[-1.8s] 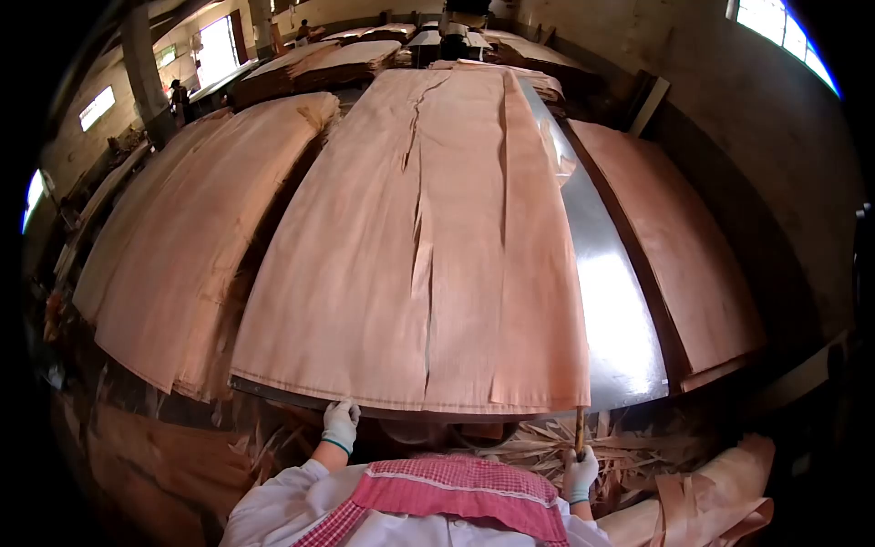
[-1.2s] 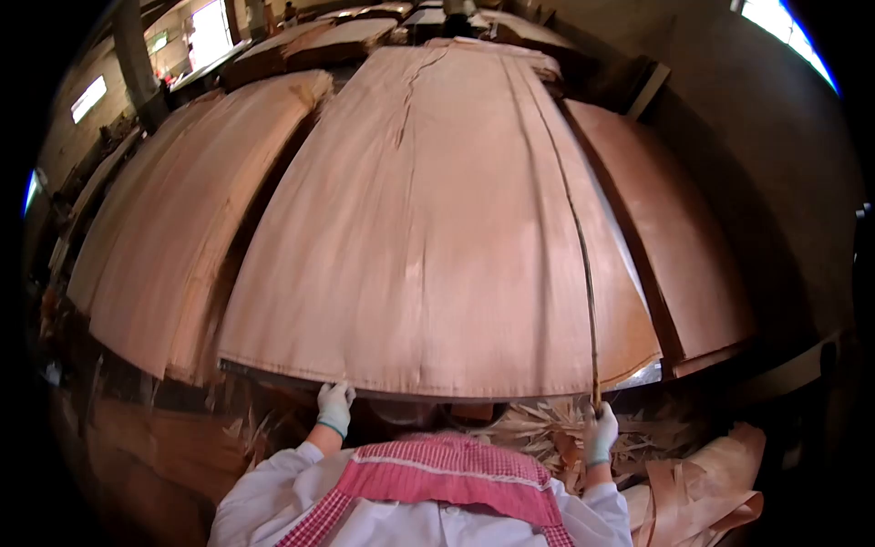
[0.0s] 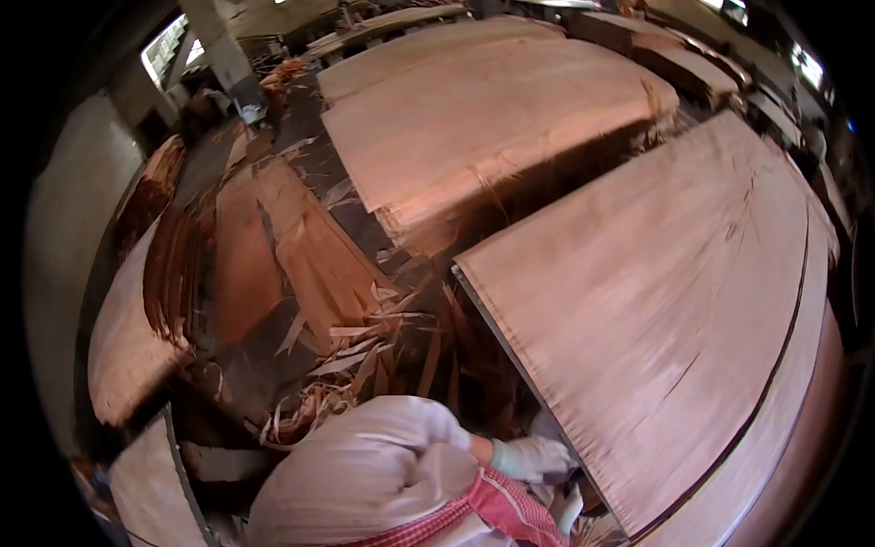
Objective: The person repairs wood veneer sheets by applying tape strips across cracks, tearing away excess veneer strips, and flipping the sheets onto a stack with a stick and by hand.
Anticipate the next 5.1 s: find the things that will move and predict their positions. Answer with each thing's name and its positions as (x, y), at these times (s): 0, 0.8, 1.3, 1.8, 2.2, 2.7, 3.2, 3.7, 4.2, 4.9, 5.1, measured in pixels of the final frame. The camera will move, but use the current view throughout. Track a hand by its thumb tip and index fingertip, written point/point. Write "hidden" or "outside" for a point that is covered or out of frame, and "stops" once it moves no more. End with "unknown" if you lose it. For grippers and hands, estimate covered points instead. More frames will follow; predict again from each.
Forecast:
dark flat knife: hidden hidden outside (601, 539) (605, 532) (595, 513) (596, 516) (660, 518) (734, 505) (714, 341) (712, 334)
long white tape strip: hidden (560, 505) (584, 533) outside (571, 500) (520, 412) (583, 509) (650, 502) (687, 514) (706, 339) (705, 352)
left hand: (539, 477)/(562, 469) outside (584, 545)/(587, 539) (591, 507)/(586, 509) (599, 497)/(590, 497) (445, 328)/(443, 327) (569, 512)/(577, 508) (670, 497)/(682, 497) (708, 328)/(709, 322) (700, 321)/(707, 303) (697, 325)/(701, 314)
right hand: (559, 491)/(565, 482) outside outside/(587, 546) outside (611, 522)/(608, 519) (588, 509)/(599, 506) (579, 516)/(583, 492) (672, 504)/(648, 495) (731, 502)/(730, 496) (711, 319)/(708, 322) (706, 318)/(703, 319)

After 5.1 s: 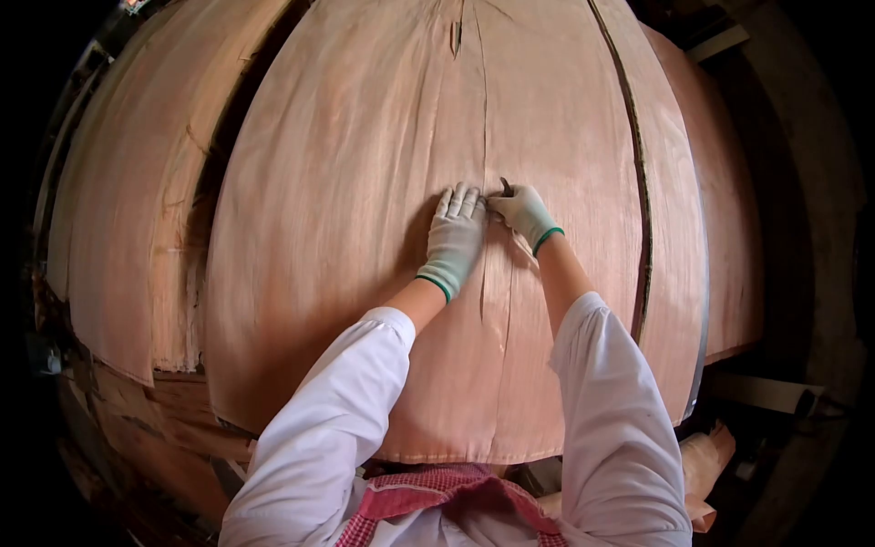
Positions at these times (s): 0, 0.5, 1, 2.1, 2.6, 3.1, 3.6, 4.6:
dark flat knife: (514, 212) (539, 255) (545, 336) (658, 529) outside hidden hidden hidden
long white tape strip: (521, 245) (553, 315) (617, 379) (666, 532) outside outside hidden hidden
left hand: (481, 221)/(477, 198) (491, 232)/(493, 204) (503, 313)/(514, 288) (505, 437)/(520, 413) outside outside outside outside
right hand: (488, 200)/(486, 201) (517, 255)/(521, 261) (526, 340)/(525, 340) (652, 532)/(655, 526) outside unknown

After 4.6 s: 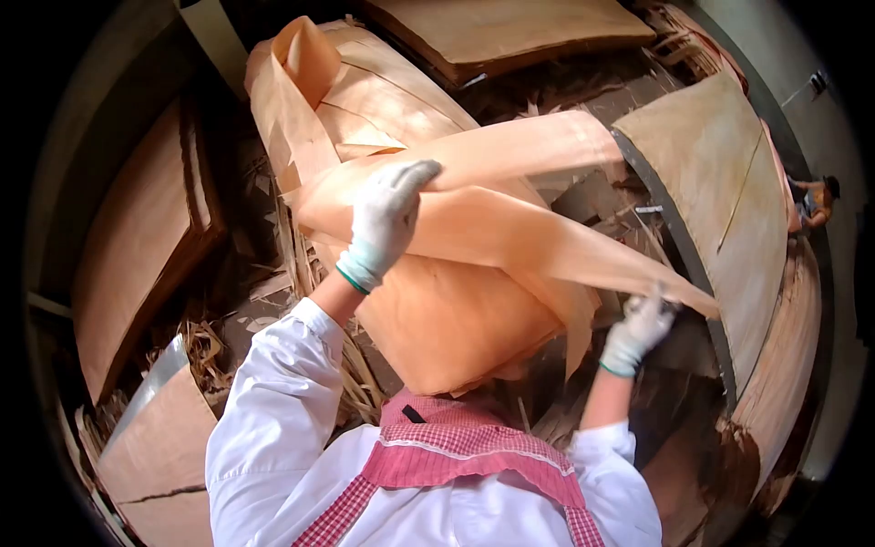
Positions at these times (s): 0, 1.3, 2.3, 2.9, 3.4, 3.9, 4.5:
narrow veneer strip: (492, 228) outside outside outside outside stops
left hand: (415, 187)/(438, 166) outside unknown
right hand: (658, 282)/(667, 285) outside outside outside outside outside outside

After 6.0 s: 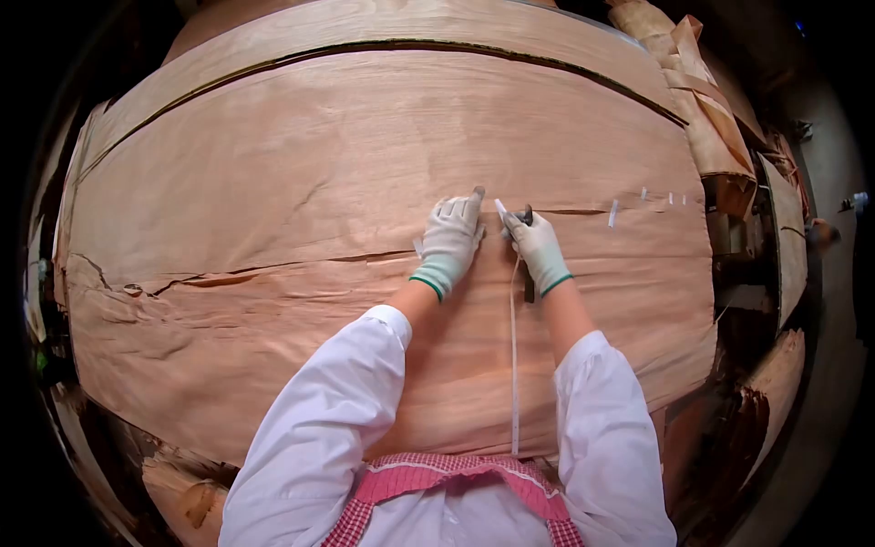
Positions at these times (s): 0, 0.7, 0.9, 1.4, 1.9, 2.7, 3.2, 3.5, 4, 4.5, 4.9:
dark flat knife: (528, 260) (489, 330) (414, 296) (384, 260) (440, 471) (252, 329) (255, 311) (252, 282) (192, 333) (186, 291) (224, 269)
long white tape strip: (514, 321) (463, 352) (439, 363) (366, 265) (314, 314) (247, 383) (246, 369) (260, 377) (197, 374) (199, 369) (229, 357)
left hand: (481, 227)/(482, 191) (398, 255)/(392, 231) (342, 269)/(338, 254) (352, 266)/(345, 253) (287, 303)/(279, 291) (213, 297)/(210, 288) (219, 276)/(218, 266) (224, 293)/(228, 270) (162, 294)/(157, 282) (170, 289)/(164, 281) (187, 289)/(188, 277)
right hand: (506, 215)/(504, 223) (462, 263)/(464, 268) (385, 271)/(391, 277) (367, 265)/(388, 261) (390, 414)/(399, 412) (230, 275)/(240, 283) (235, 267)/(243, 274) (241, 277)/(259, 277) (173, 299)/(183, 303) (178, 292)/(189, 288) (213, 273)/(229, 271)

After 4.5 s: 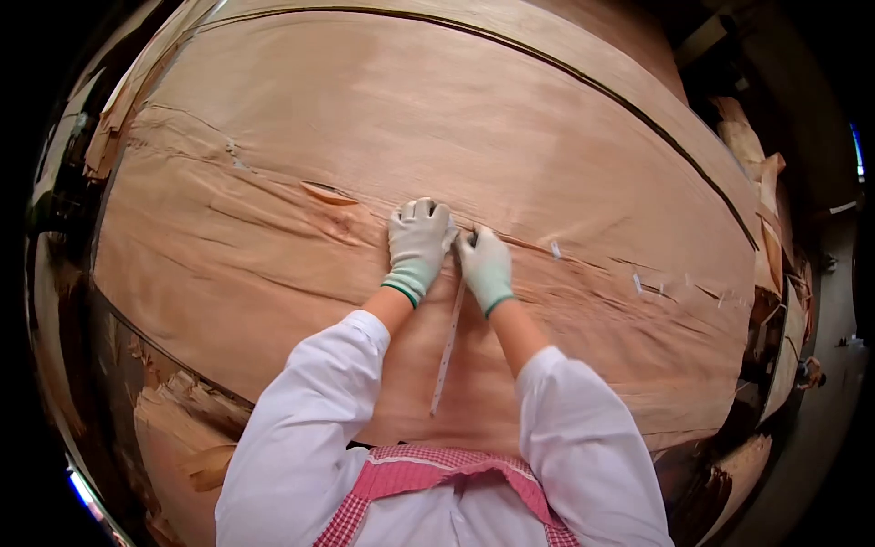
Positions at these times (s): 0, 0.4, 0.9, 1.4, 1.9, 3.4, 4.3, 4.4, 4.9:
large cracked veneer sheet: (437, 191) (437, 191) (437, 191) (437, 191) (437, 191) (153, 176) (182, 114) stops
dark flat knife: (472, 241) (532, 240) (587, 333) (508, 487) (347, 249) (174, 299) (113, 204) (119, 199) (139, 160)
long white tape strip: (450, 335) (489, 329) (528, 338) (445, 488) (323, 300) (172, 296) (109, 214) (114, 210) (130, 179)
left hand: (451, 227)/(444, 214) (504, 244)/(509, 232) (466, 240)/(468, 235) (332, 219)/(328, 198) (317, 217)/(319, 195) (93, 275)/(87, 272) (120, 149)/(122, 140) (142, 126)/(144, 115) (148, 112)/(150, 106)
right hand: (460, 236)/(472, 238) (520, 239)/(528, 243) (618, 286)/(613, 287) (568, 453)/(568, 442) (336, 210)/(346, 218) (167, 235)/(172, 239) (113, 177)/(121, 182) (120, 172)/(127, 176) (143, 136)/(146, 141)

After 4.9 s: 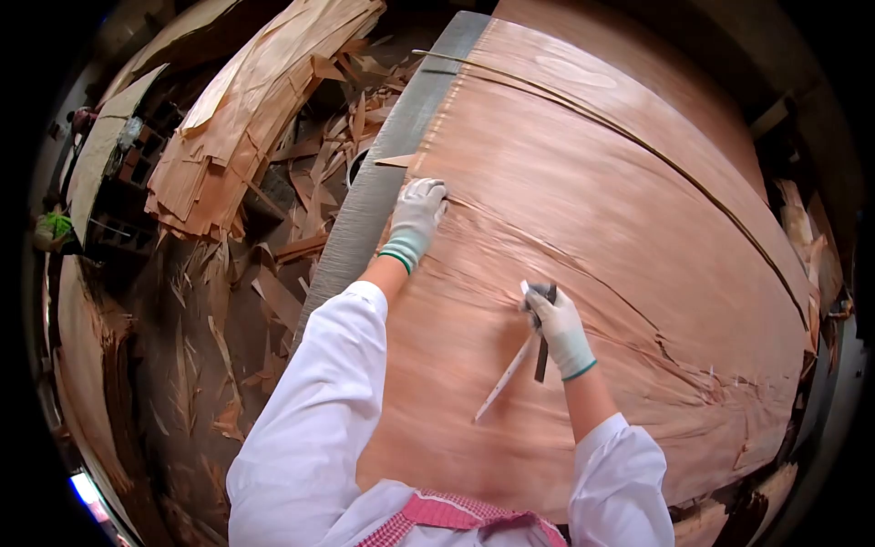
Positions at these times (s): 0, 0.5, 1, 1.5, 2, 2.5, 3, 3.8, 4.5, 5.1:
dark flat knife: (544, 339) (483, 237) (480, 198) (533, 306) (604, 359) (600, 315) (600, 299) (591, 343) (588, 331) (571, 291)
long white tape strip: (513, 364) (454, 272) (458, 272) (504, 312) (583, 357) (576, 316) (583, 341) (581, 348) (579, 335) (562, 285)
left hand: (446, 204)/(445, 193) (439, 198)/(438, 192) (447, 203)/(457, 191) (491, 225)/(492, 205) (583, 279)/(587, 263) (584, 274)/(593, 253) (594, 281)/(591, 263) (542, 244)/(540, 238) (551, 239)/(549, 233) (550, 243)/(550, 237)
right hand: (531, 289)/(527, 294) (464, 190)/(465, 203) (469, 203)/(479, 211) (507, 249)/(515, 264) (612, 307)/(607, 316) (593, 266)/(589, 273) (595, 293)/(601, 297) (576, 301)/(575, 313) (576, 286)/(573, 298) (564, 246)/(562, 252)

